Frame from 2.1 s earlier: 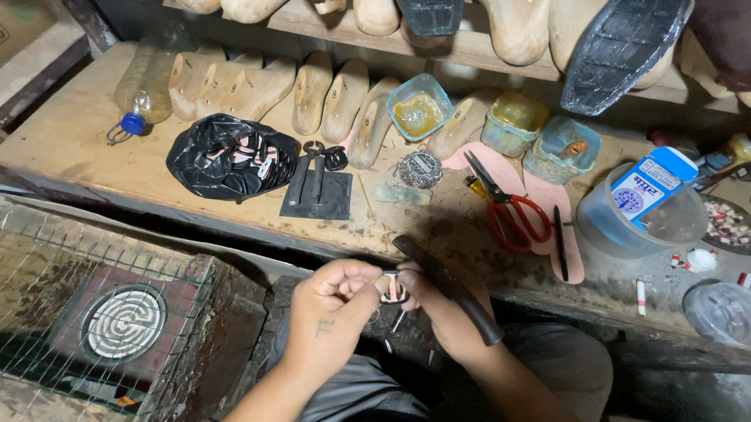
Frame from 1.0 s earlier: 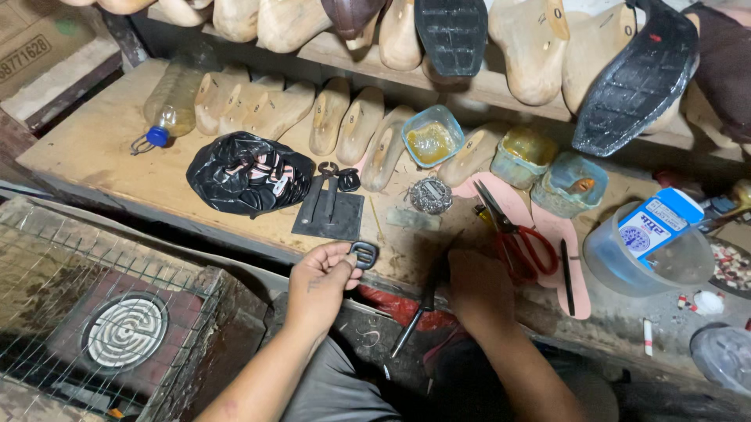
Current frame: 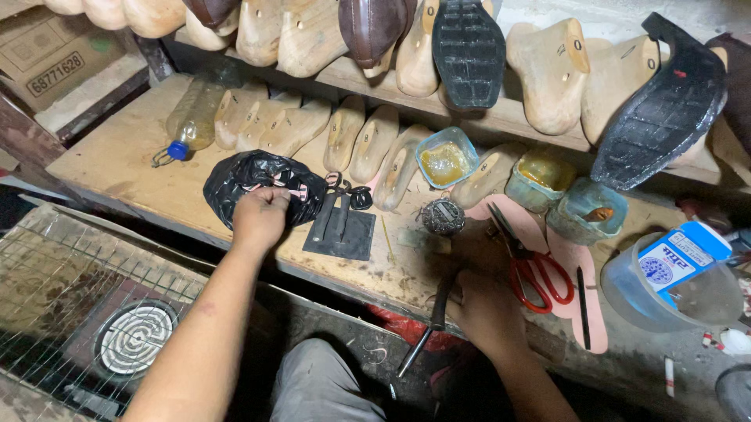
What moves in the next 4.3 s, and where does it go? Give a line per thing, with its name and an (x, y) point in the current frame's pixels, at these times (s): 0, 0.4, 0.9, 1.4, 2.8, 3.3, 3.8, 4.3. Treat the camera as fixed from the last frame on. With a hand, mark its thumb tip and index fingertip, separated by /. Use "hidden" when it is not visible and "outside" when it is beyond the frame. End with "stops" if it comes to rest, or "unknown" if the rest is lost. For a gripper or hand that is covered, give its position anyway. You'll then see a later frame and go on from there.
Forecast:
cobbler's hammer with wooden handle: (455, 295) (456, 297) (458, 300) (470, 300) stops
red-handled scissors: (523, 258) (523, 258) (523, 258) (521, 257) (402, 360) (396, 360) stops
small black buckle with pink backing: hidden (283, 196) (325, 259) (327, 306) (350, 267) (339, 274) (351, 276) (351, 269)
left hand: (288, 191)/(288, 194) (279, 202)/(272, 179) (318, 267)/(319, 253) (328, 312)/(335, 289) (337, 279)/(339, 254) (339, 287)/(333, 248) (337, 279)/(335, 266) (340, 280)/(337, 264)
right hand: (437, 300)/(463, 296) (440, 300)/(462, 292) (447, 299)/(453, 290) (529, 266)/(538, 268) (406, 387)/(391, 375) (410, 392)/(386, 379) (400, 393)/(393, 383) (397, 389)/(389, 377)

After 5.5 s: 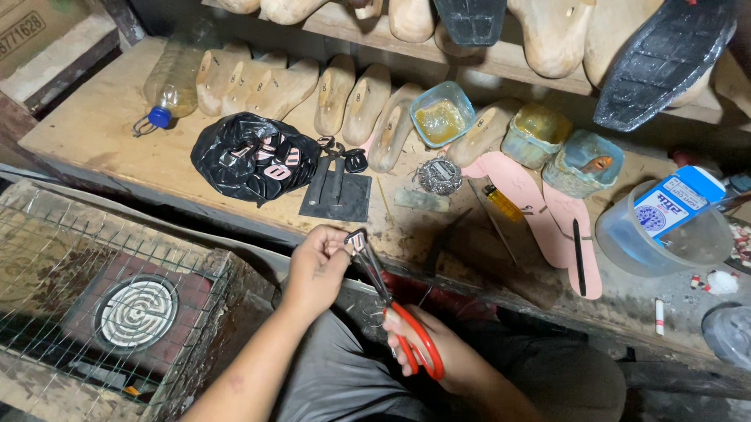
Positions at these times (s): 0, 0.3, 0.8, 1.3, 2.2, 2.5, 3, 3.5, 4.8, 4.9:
left hand: (348, 248)/(351, 242) (352, 243)/(354, 241) (352, 236)/(352, 237) (352, 236)/(352, 236) (353, 237)/(354, 236) (355, 239)/(360, 231) (362, 240)/(369, 228) (361, 233)/(365, 230) (358, 225)/(360, 230) (356, 227)/(360, 230)
right hand: (391, 319)/(388, 330) (394, 303)/(391, 318) (384, 304)/(387, 319) (380, 307)/(384, 320) (381, 315)/(394, 322) (403, 317)/(396, 325) (401, 312)/(406, 325) (390, 302)/(399, 320) (394, 316)/(391, 322) (398, 324)/(395, 328)

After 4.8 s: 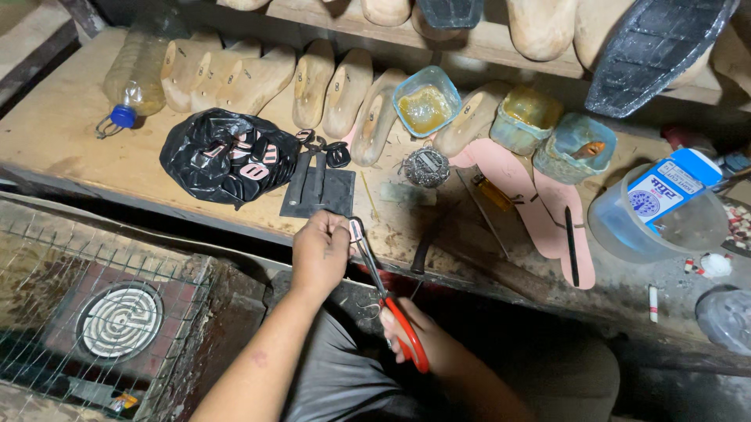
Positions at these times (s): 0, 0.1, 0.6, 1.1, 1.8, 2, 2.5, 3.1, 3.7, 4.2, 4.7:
right hand: (385, 315)/(383, 320) (390, 323)/(388, 326) (385, 311)/(389, 322) (380, 304)/(387, 319) (374, 306)/(378, 314) (372, 306)/(374, 312) (366, 311)/(384, 313) (388, 310)/(376, 313) (383, 304)/(389, 313) (378, 299)/(385, 313) (372, 301)/(379, 309)

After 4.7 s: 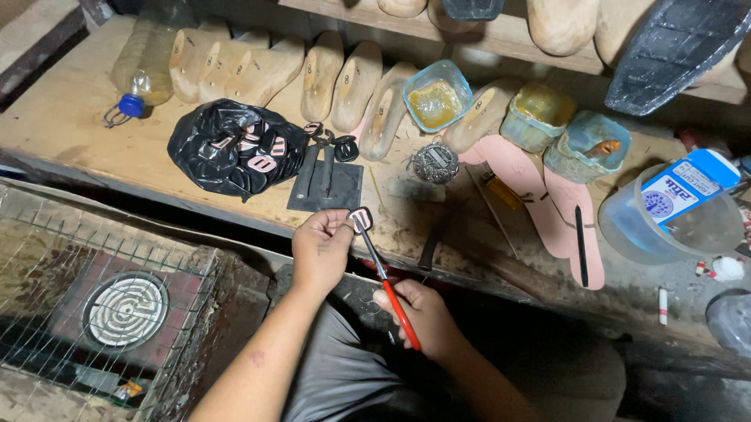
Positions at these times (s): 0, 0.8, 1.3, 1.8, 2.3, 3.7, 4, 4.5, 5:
red-handled scissors: (385, 282) (397, 292) (393, 285) (394, 284) (391, 285) (405, 313) (406, 311) (408, 307) (405, 312)
small black buckle with pink backing: (360, 219) (362, 223) (360, 220) (360, 222) (360, 222) (359, 237) (356, 240) (355, 245) (354, 233)
left hand: (349, 222)/(351, 215) (349, 226)/(353, 218) (350, 222)/(355, 218) (349, 224)/(357, 214) (350, 222)/(356, 213) (350, 242)/(347, 231) (343, 239)/(344, 232) (337, 240)/(345, 231) (347, 240)/(349, 213)
right hand: (378, 296)/(384, 305) (393, 308)/(398, 317) (387, 301)/(392, 306) (388, 299)/(389, 302) (384, 300)/(389, 302) (402, 335)/(396, 322) (403, 330)/(395, 323) (411, 331)/(398, 321) (407, 335)/(394, 326)

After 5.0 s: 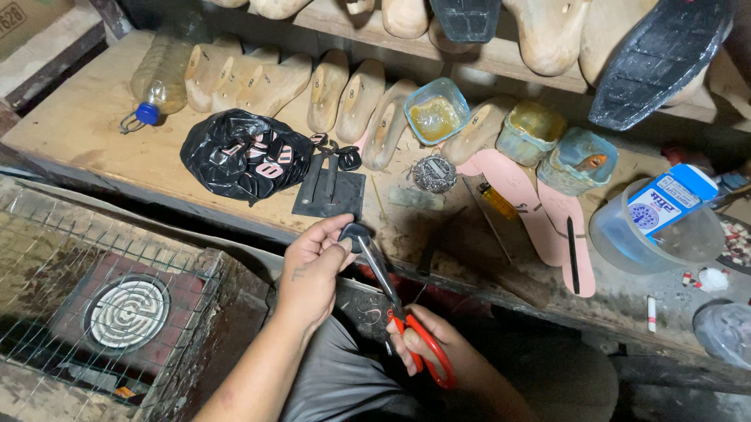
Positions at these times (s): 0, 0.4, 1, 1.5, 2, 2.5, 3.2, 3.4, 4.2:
small black buckle with pink backing: (356, 237) (354, 235) (358, 247) (358, 251) (357, 252) (356, 253) (359, 243) (356, 249) (355, 252)
left hand: (348, 244)/(351, 218) (344, 234)/(342, 216) (338, 238)/(350, 236) (342, 244)/(349, 247) (341, 244)/(349, 246) (342, 246)/(349, 247) (344, 245)/(352, 240) (340, 237)/(348, 242) (338, 239)/(350, 247)
right hand: (405, 337)/(392, 329) (403, 339)/(394, 329) (407, 339)/(395, 329) (402, 339)/(398, 331) (401, 339)/(402, 339) (398, 344)/(403, 342) (404, 341)/(393, 330) (403, 342)/(395, 332) (395, 346)/(403, 333)

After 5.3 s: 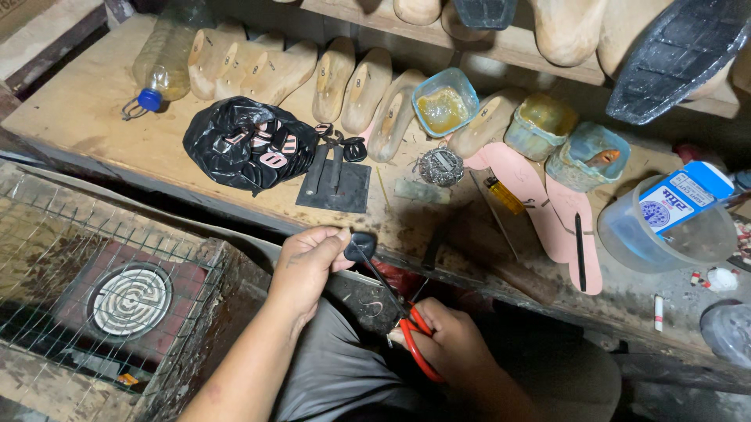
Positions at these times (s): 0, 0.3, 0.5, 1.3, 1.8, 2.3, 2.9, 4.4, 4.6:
small black buckle with pink backing: (360, 246) (349, 226) (353, 226) (358, 243) (360, 244) (359, 247) (357, 233) (357, 250) (348, 244)
left hand: (343, 234)/(354, 240) (337, 229)/(339, 237) (349, 238)/(342, 227) (340, 232)/(351, 234) (342, 231)/(353, 238) (346, 236)/(355, 242) (353, 241)/(353, 229) (344, 236)/(354, 249) (335, 228)/(344, 243)
right hand: (395, 336)/(414, 330) (397, 340)/(401, 321) (401, 331)/(396, 319) (409, 332)/(403, 325) (404, 329)/(405, 329) (402, 332)/(405, 335) (402, 331)/(393, 324) (402, 337)/(407, 335) (399, 340)/(410, 335)

